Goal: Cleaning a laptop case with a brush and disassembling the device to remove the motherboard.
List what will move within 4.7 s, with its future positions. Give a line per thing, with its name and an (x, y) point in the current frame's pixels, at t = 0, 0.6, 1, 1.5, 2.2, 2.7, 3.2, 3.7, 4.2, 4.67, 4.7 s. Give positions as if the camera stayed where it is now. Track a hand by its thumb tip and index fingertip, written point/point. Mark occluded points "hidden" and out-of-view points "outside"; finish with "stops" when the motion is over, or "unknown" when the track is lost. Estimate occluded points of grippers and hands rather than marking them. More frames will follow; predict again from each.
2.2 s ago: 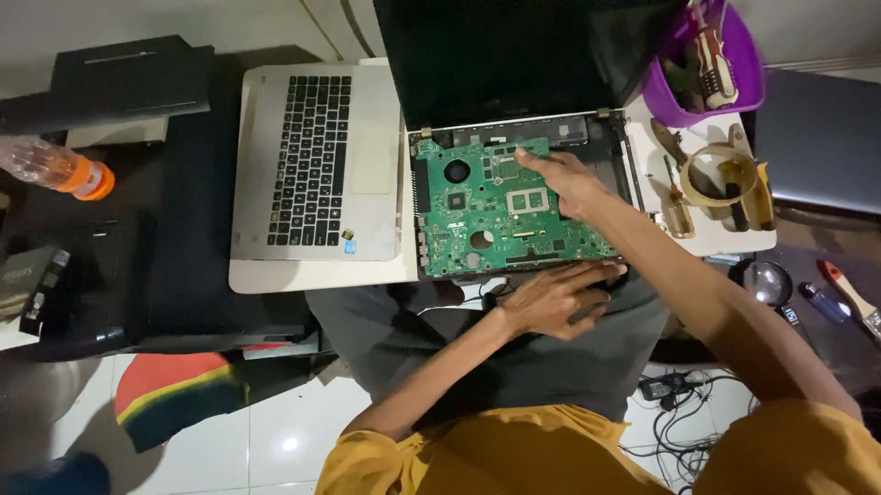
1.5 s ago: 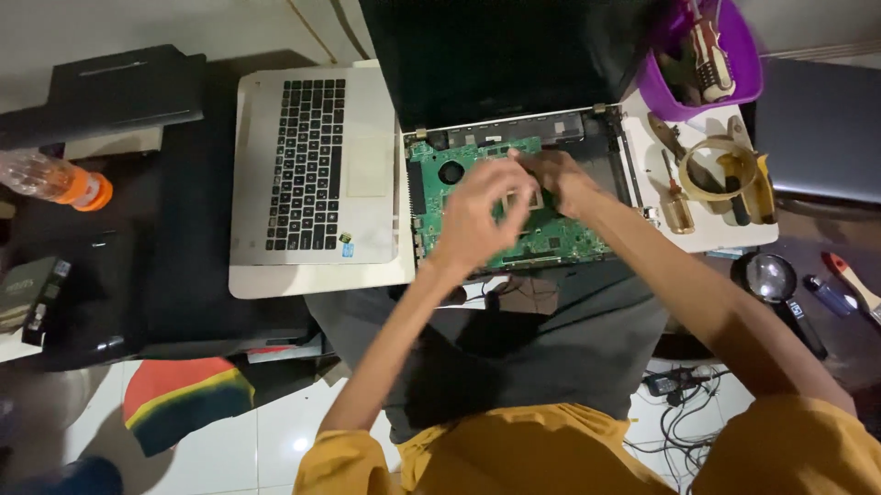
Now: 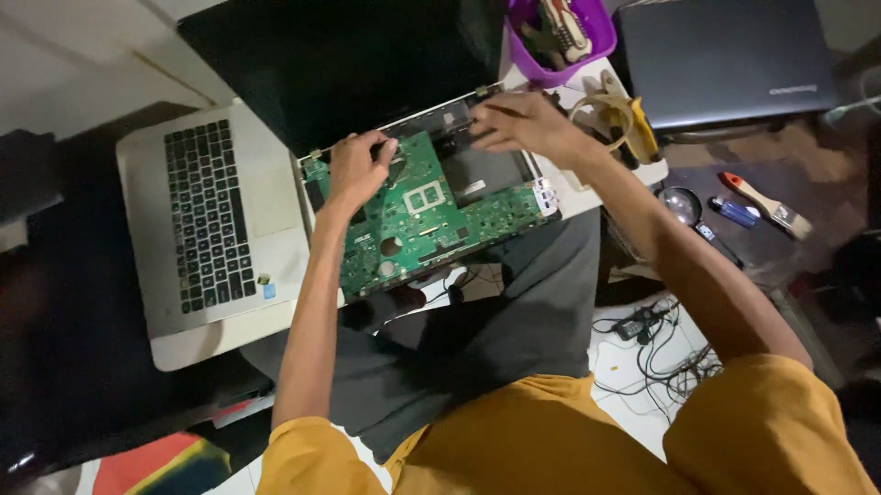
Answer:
left hand: (391, 146)/(389, 147) (388, 136)/(390, 149) (391, 138)/(388, 149) (403, 142)/(384, 144) (401, 145)/(385, 145) (399, 150)/(380, 145) (395, 149)/(385, 152) (396, 150)/(387, 151) (387, 150)/(385, 153) (376, 127)/(385, 149) (375, 126)/(384, 149)
right hand: (475, 119)/(469, 118) (549, 180)/(543, 167) (547, 180)/(541, 168) (543, 192)/(538, 170) (539, 192)/(536, 170) (539, 200)/(533, 176) (537, 201)/(530, 180) (530, 201)/(527, 171) (482, 244)/(473, 200) (476, 244)/(462, 202) (475, 244)/(461, 202)

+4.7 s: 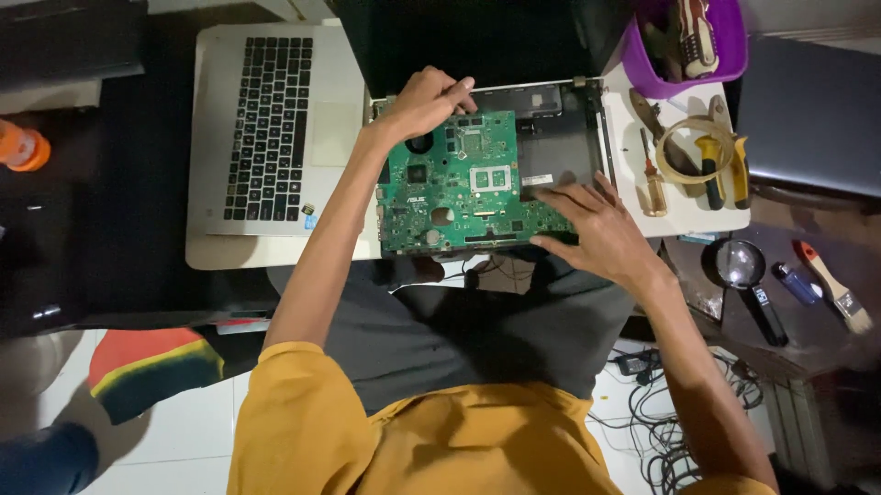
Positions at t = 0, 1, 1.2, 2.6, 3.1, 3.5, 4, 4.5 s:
left hand: (472, 86)/(470, 113) (474, 83)/(471, 114) (473, 88)/(472, 112) (470, 117)/(474, 114) (449, 102)/(471, 100) (448, 97)/(469, 95) (456, 83)/(468, 96) (463, 97)/(468, 102)

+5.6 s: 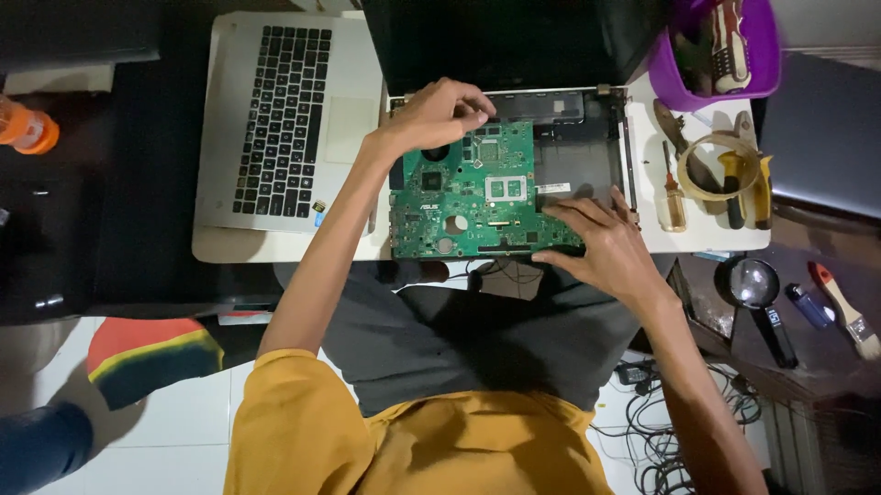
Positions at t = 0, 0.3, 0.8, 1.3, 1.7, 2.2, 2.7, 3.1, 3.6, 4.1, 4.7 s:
left hand: (480, 119)/(489, 115) (480, 126)/(489, 115) (483, 135)/(492, 117) (481, 132)/(491, 117) (484, 118)/(490, 111) (490, 99)/(485, 114) (491, 105)/(488, 114) (488, 100)/(489, 112) (479, 93)/(492, 112) (504, 312)/(521, 290) (495, 303)/(511, 268)
right hand: (539, 259)/(548, 209) (536, 258)/(549, 210) (537, 258)/(554, 210) (546, 254)/(559, 206) (542, 253)/(556, 201) (547, 239)/(551, 184) (542, 252)/(553, 198) (541, 256)/(554, 205) (544, 261)/(555, 218) stops

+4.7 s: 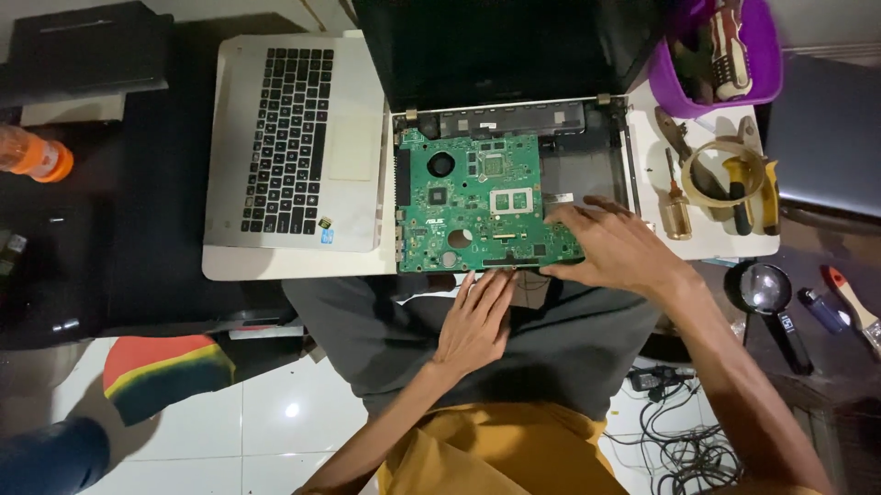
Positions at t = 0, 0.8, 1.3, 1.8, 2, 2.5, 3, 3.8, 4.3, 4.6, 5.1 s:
green laptop motherboard: (487, 205) (488, 208) (485, 209) (486, 209) (487, 206) (492, 209) (524, 206) (615, 303) (595, 313) (592, 317) (586, 316)
left hand: (504, 309)/(518, 274) (514, 306)/(521, 279) (510, 303)/(519, 282) (510, 303)/(518, 283) (511, 302)/(518, 282) (511, 303)/(523, 285) (511, 302)/(525, 287) (501, 309)/(502, 300) (496, 313)/(495, 291) (466, 296)/(478, 290) (451, 168)/(447, 146)
right hand: (550, 269)/(557, 223) (528, 192)/(561, 197) (514, 192)/(538, 190) (509, 193)/(533, 194) (514, 186)/(533, 192) (511, 183)/(539, 175) (575, 179)/(575, 188) (659, 281)/(657, 280) (645, 291)/(646, 311) (642, 293)/(631, 302) (634, 289)/(633, 281)

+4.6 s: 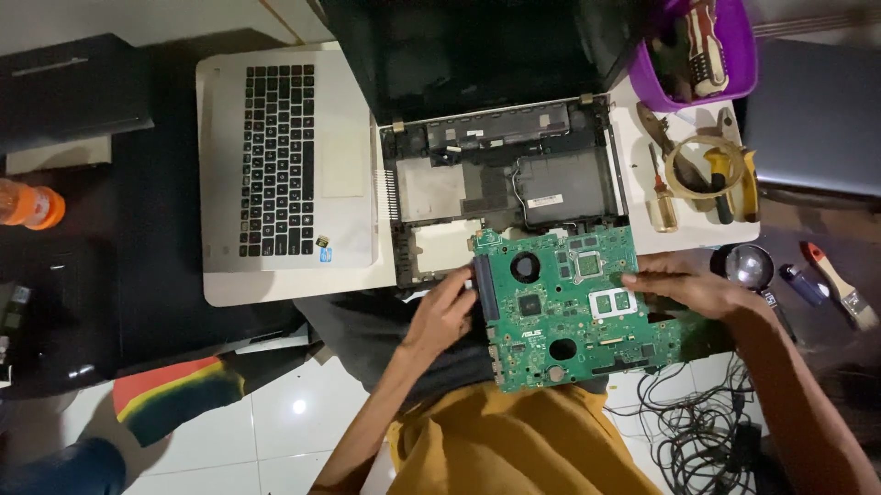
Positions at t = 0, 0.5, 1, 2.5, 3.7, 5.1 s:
green laptop motherboard: (586, 308) (581, 308) (581, 307) (588, 302) (539, 248) (503, 217)
left hand: (463, 298)/(474, 292) (440, 173)/(435, 151) (456, 161)/(434, 144) (454, 262)/(458, 220) (422, 236)/(419, 199) (415, 225)/(400, 201)
right hand: (634, 284)/(624, 291) (627, 283)/(625, 270) (627, 283)/(624, 274) (631, 279)/(635, 266) (580, 226)/(614, 244) (541, 192)/(536, 184)

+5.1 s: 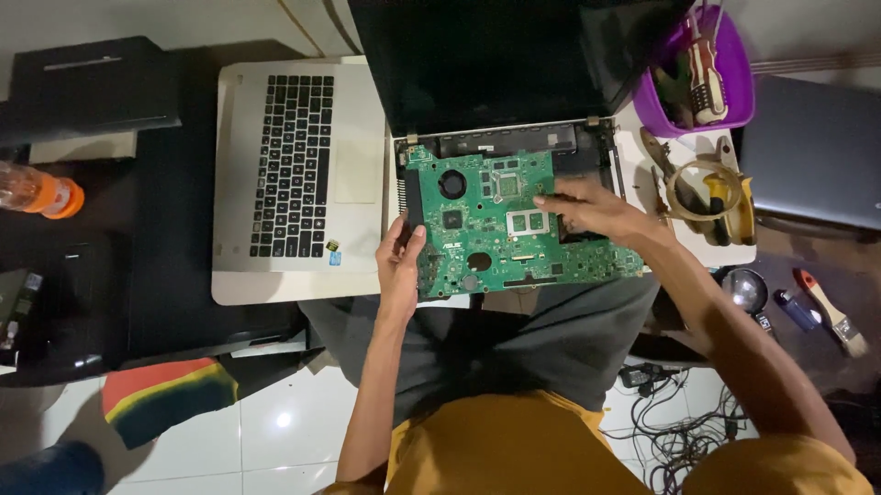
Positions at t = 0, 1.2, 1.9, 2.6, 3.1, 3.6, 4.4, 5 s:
right hand: (542, 204)/(537, 199) (529, 204)/(549, 185) (548, 200)/(558, 186) (583, 181)/(574, 153) (575, 189)/(565, 152) (608, 142)/(603, 120) (630, 41)/outside (640, 48)/outside

